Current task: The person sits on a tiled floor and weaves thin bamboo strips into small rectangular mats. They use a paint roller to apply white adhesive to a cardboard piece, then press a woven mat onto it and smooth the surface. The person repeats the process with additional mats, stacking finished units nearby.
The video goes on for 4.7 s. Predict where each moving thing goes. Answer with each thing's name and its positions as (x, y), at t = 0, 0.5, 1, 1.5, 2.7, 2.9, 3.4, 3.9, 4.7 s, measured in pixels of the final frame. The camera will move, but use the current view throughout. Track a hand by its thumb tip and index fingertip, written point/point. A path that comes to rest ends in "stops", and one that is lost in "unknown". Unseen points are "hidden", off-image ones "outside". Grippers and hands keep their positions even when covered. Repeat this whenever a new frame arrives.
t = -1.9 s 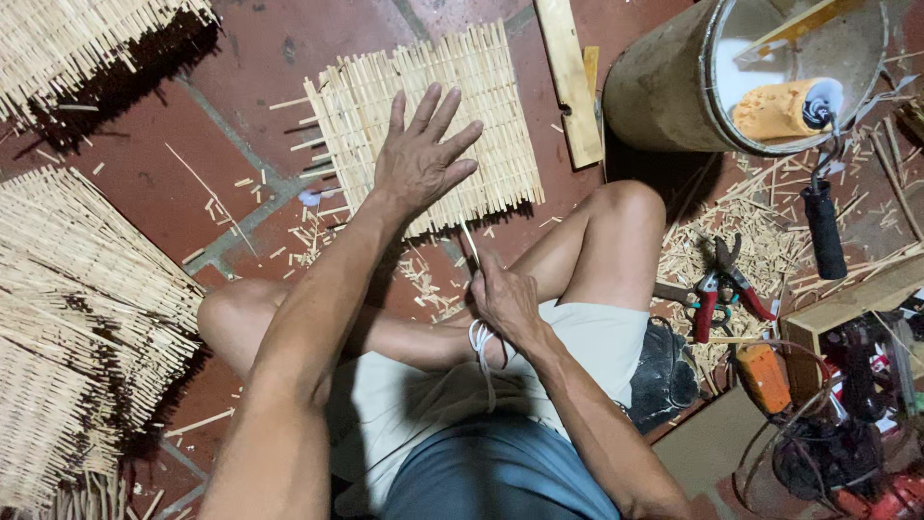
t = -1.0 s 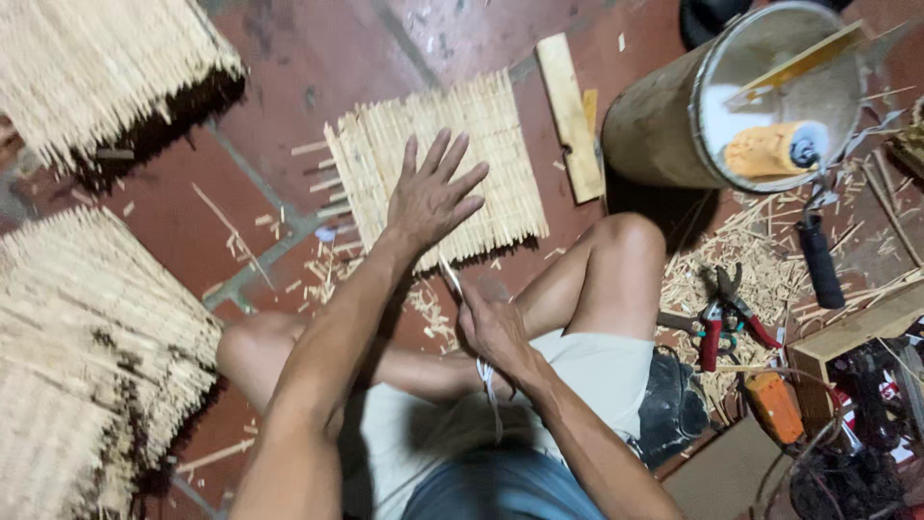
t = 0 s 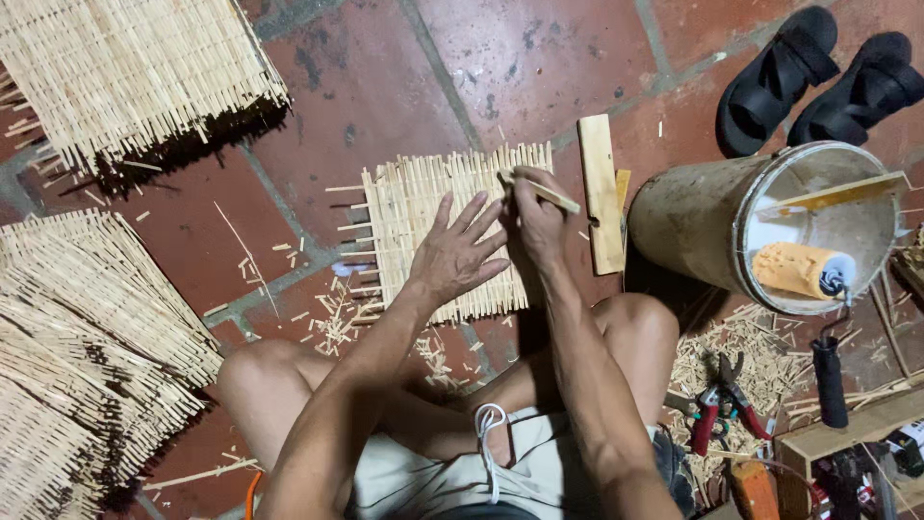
small pointed bamboo stick tool: (543, 192) (536, 185) (516, 180) (501, 174) (490, 172) (503, 180) (588, 194) (631, 256) (591, 180)
left hand: (507, 265)/(510, 229) (507, 267)/(505, 234) (505, 265)/(493, 244) (505, 264)/(488, 249) (504, 259)/(487, 247) (506, 261)/(494, 240) (501, 269)/(504, 232) (488, 275)/(492, 239) (489, 275)/(493, 237)
right hand: (523, 182)/(516, 174) (512, 174)/(503, 174) (496, 170)/(488, 170) (488, 166)/(481, 165) (481, 167)/(476, 166) (494, 169)/(490, 169) (549, 171)/(538, 173) (568, 227)/(566, 219) (539, 162)/(529, 168)

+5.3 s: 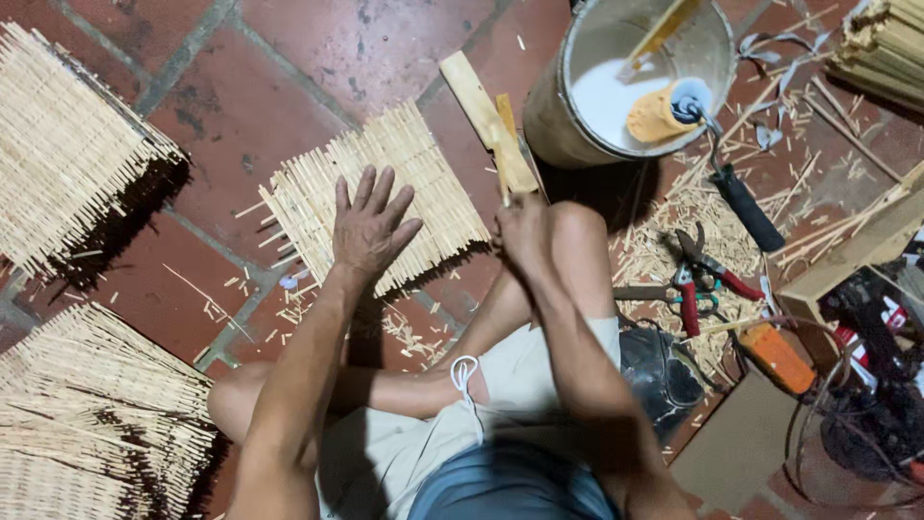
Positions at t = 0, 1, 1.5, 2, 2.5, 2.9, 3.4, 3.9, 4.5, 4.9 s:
woven bamboo mat with cardboard backing: (375, 202) (375, 202) (375, 202) (375, 202) (375, 202) (375, 202) (378, 201) (379, 203) (303, 230) (240, 248)
small pointed bamboo stick tool: (502, 176) (474, 156) stops
left hand: (418, 223)/(409, 189) (413, 230)/(405, 194) (416, 227)/(404, 189) (304, 285)/(293, 273) (328, 243)/(318, 242) (322, 241)/(321, 244) (314, 241)/(310, 230) (316, 245)/(315, 236) (273, 250)/(271, 241) (184, 293)/(168, 285)
right hand: (496, 212)/(506, 206) (464, 233)/(467, 243) (469, 226)/(471, 234) (486, 204)/(508, 191) (443, 155)/(458, 148) (443, 153)/(456, 147) (450, 158)/(451, 151) (457, 171)/(461, 165) (380, 229)/(374, 210) (378, 228)/(373, 205)

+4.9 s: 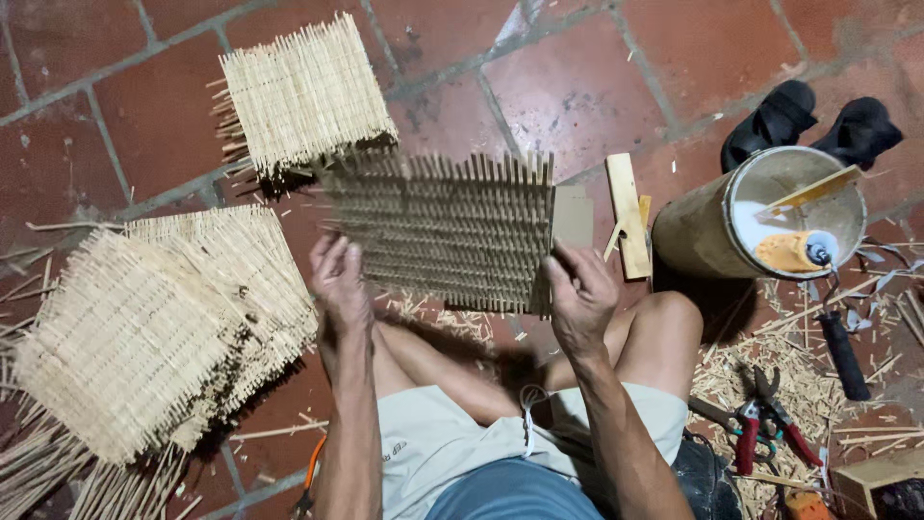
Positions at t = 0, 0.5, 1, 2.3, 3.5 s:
woven bamboo mat with cardboard backing: (445, 231) (411, 276) (438, 255) (315, 120) (313, 114)
left hand: (357, 246)/(349, 235) (333, 263)/(326, 250) (380, 389)/(369, 373) (254, 167)/(257, 160) (248, 145)/(249, 147)
right hand: (548, 262)/(556, 244) (557, 315)/(570, 295) (555, 377)/(541, 384) (396, 103)/(397, 93) (382, 76)/(382, 72)

